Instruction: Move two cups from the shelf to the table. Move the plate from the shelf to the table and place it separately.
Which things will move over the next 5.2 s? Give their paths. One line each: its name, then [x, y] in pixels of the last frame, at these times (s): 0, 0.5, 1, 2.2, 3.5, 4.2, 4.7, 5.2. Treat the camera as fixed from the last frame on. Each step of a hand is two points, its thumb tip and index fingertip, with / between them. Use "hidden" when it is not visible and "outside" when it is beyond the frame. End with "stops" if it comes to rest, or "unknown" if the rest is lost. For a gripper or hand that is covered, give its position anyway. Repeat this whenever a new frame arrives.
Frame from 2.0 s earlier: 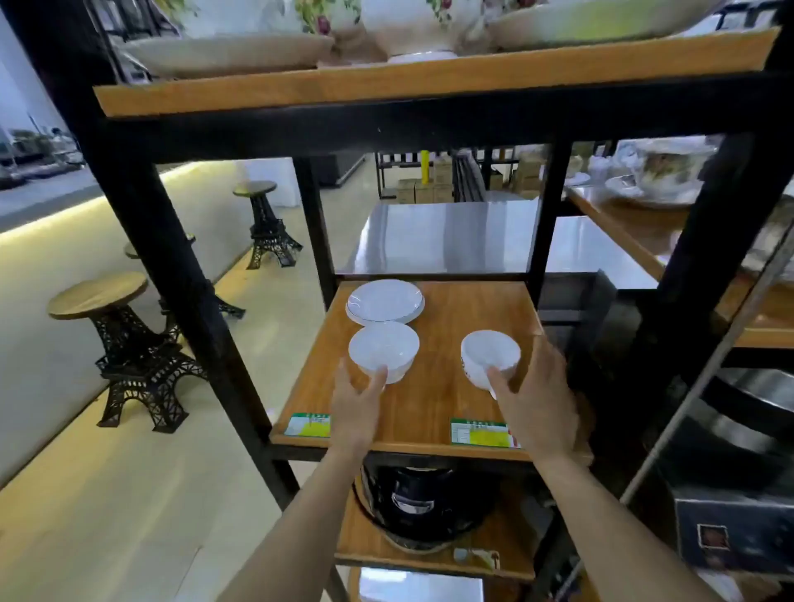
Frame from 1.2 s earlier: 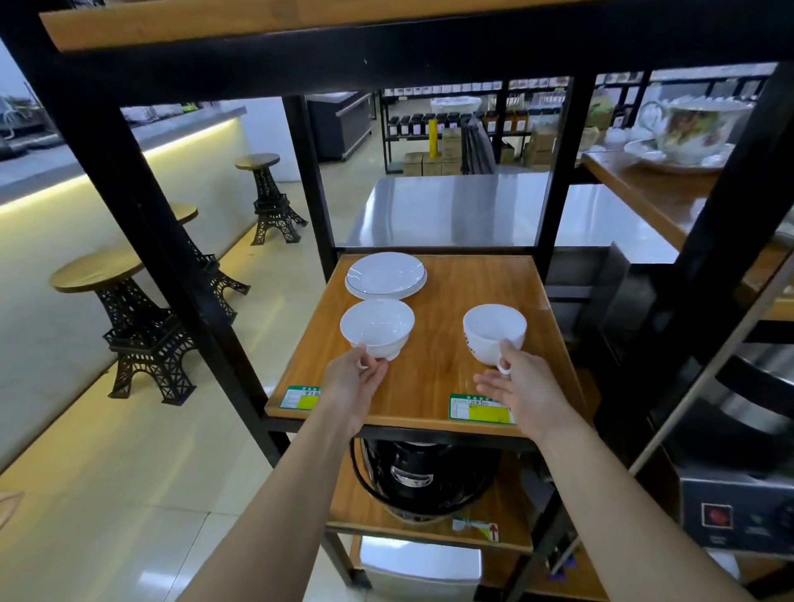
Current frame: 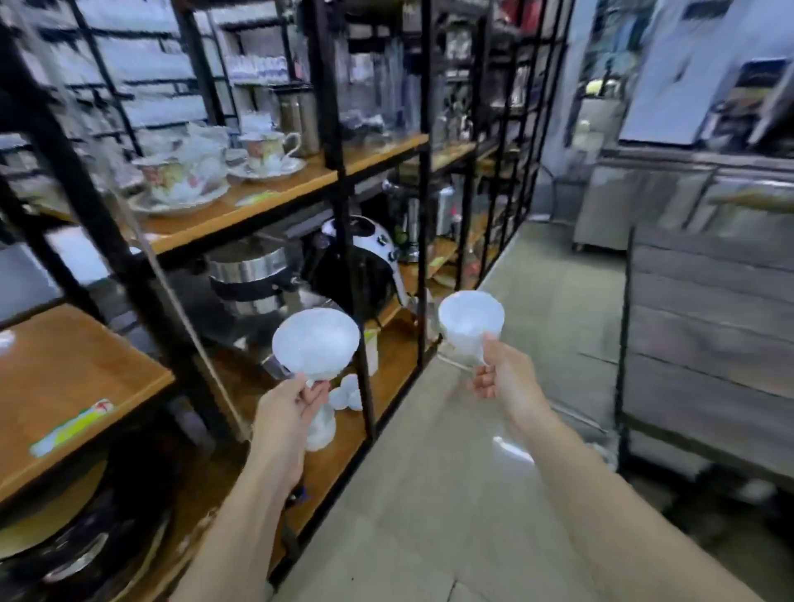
wide white cup: [315, 344] [660, 310] outside [766, 333] hidden hidden hidden hidden
small white cup: [471, 321] outside outside outside hidden hidden hidden hidden
left hand: [304, 373]/[308, 368] [635, 332]/[645, 341] [783, 340]/[793, 348] [758, 350]/[772, 362] [476, 372]/[433, 367] [62, 449]/outside outside outside
right hand: [481, 333]/[471, 353] outside outside outside [557, 334]/[558, 303] [116, 397]/[122, 344] outside outside

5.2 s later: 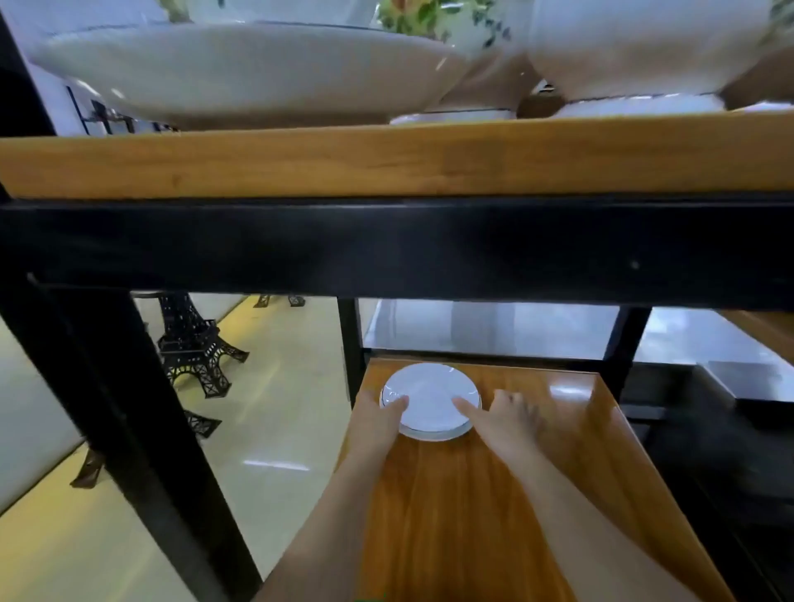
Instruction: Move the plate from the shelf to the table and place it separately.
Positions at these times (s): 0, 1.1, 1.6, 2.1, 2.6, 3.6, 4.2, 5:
white saucer with dark rim: [431, 397] [446, 467] outside hidden hidden hidden hidden hidden
plain white plate: [431, 407] [449, 482] outside hidden hidden hidden hidden hidden
left hand: [405, 393]/[376, 385] [422, 476]/[395, 449] outside unknown
right hand: [458, 394]/[494, 390] [472, 493]/[506, 447] outside unknown

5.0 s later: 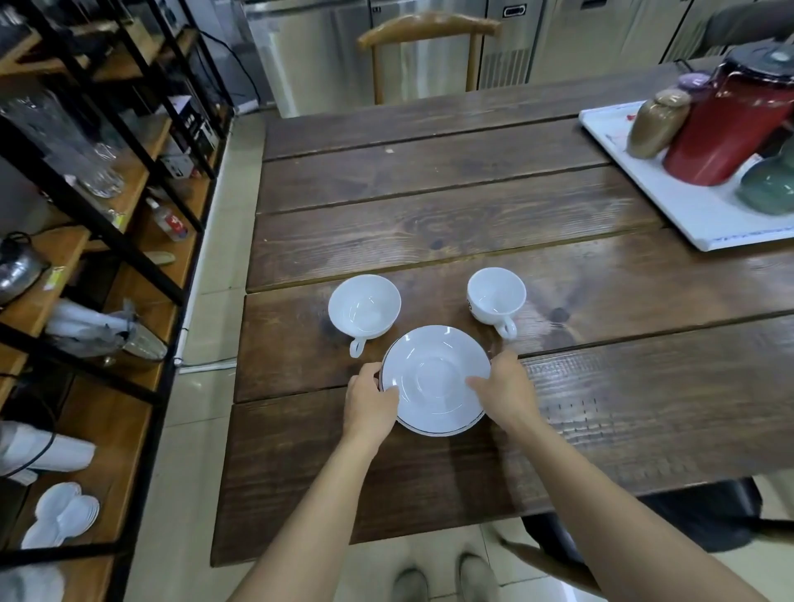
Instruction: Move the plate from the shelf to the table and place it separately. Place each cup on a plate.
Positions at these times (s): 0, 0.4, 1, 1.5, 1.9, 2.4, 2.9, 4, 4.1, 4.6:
small white cup: [496, 295] [496, 295] [496, 295] [496, 295] [496, 295] [496, 295] [509, 282] [600, 354] stops
white saucer with dark rim: [435, 379] [439, 382] [561, 373] [591, 368] stops
left hand: [394, 383]/[387, 364] [391, 371]/[390, 360] [509, 362]/[511, 354] [561, 371]/[545, 355] [520, 325]/[521, 325] [494, 323]/[455, 259] [518, 304]/[498, 262] [604, 386]/[583, 324] [605, 386]/[583, 318] [451, 286]/[414, 232]
right hand: [469, 376]/[491, 367] [475, 370]/[488, 361] [597, 366]/[610, 356] [628, 357]/[634, 351] [632, 320]/[638, 307] [521, 318]/[524, 263] [514, 305]/[513, 259] [622, 384]/[613, 324] [639, 383]/[616, 322] [486, 310]/[489, 249]

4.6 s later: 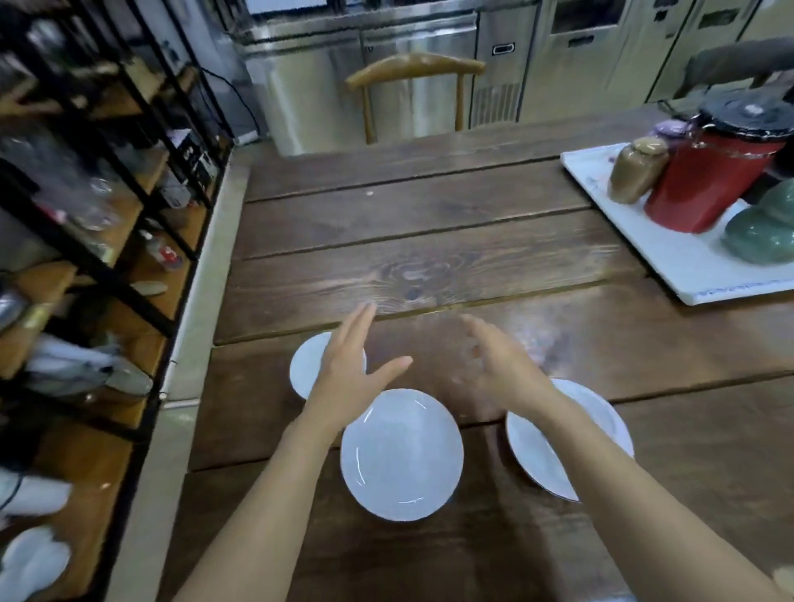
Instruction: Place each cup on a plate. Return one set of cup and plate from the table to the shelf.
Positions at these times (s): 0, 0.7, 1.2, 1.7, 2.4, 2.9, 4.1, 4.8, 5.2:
wide white cup: [315, 365] [327, 366] [355, 377] [398, 430] [398, 437] [394, 439] hidden hidden hidden
left hand: [411, 355]/[374, 295] [335, 416]/[299, 344] [342, 416]/[325, 356] [395, 471]/[366, 409] [342, 420]/[326, 403] [365, 448]/[357, 445] unknown
right hand: [452, 376]/[457, 309] [325, 400]/[329, 339] [357, 419]/[357, 345] [411, 472]/[410, 394] [440, 410]/[453, 375] [416, 436]/[441, 419] unknown

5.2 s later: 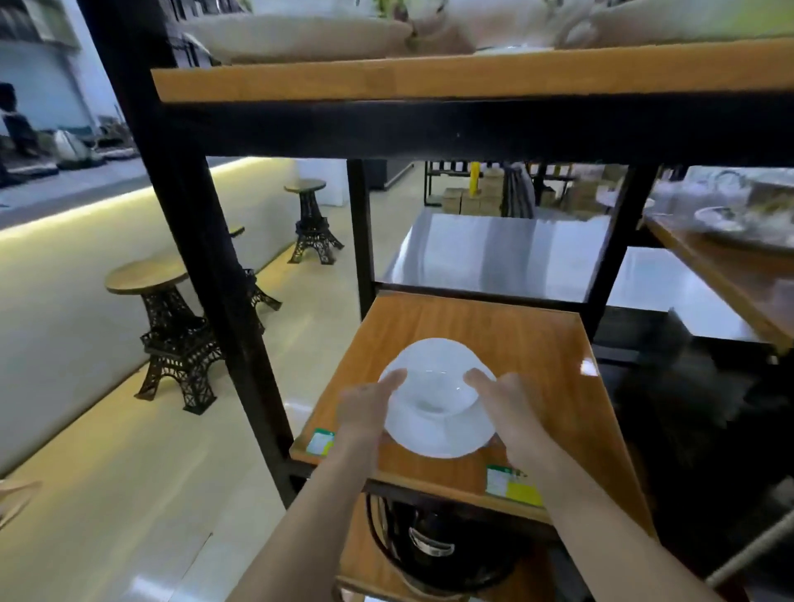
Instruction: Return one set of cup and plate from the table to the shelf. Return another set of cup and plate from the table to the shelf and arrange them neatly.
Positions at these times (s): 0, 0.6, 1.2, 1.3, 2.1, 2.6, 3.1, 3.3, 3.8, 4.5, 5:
wide white cup: [437, 379] [407, 335] stops
plain white plate: [438, 402] [411, 354] [405, 353] stops
left hand: [406, 366]/[399, 386] [384, 326]/[375, 334] [375, 316]/[349, 319] [385, 321]/[357, 307] outside unknown
right hand: [464, 371]/[481, 375] [429, 329]/[447, 341] [430, 315]/[474, 307] [433, 323]/[478, 302] outside unknown

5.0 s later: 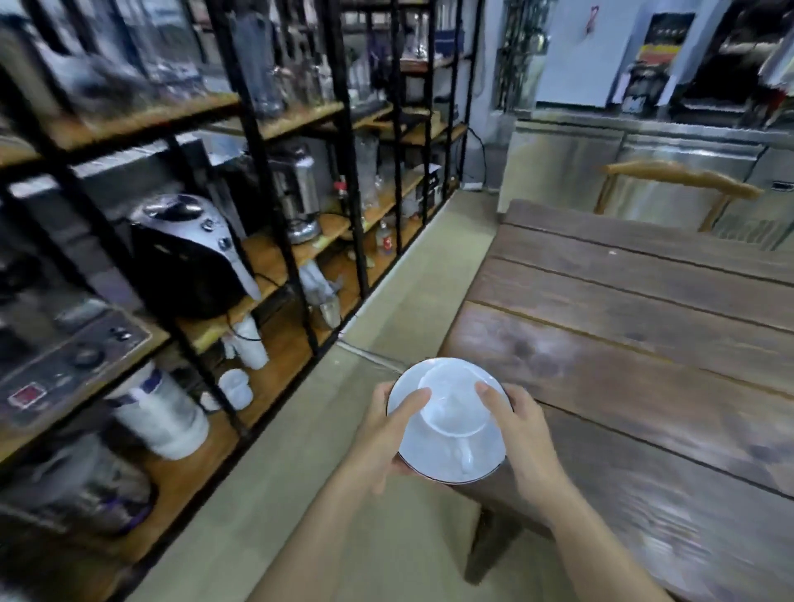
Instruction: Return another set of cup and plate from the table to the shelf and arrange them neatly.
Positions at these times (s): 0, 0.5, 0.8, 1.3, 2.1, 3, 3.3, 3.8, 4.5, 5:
small white cup: [452, 402] outside outside outside outside outside outside outside outside outside
white saucer with dark rim: [449, 422] outside outside outside outside outside outside outside outside outside
left hand: [433, 389]/[417, 384] outside outside outside outside outside outside outside outside outside
right hand: [478, 383]/[479, 386] outside outside outside outside outside outside outside outside outside

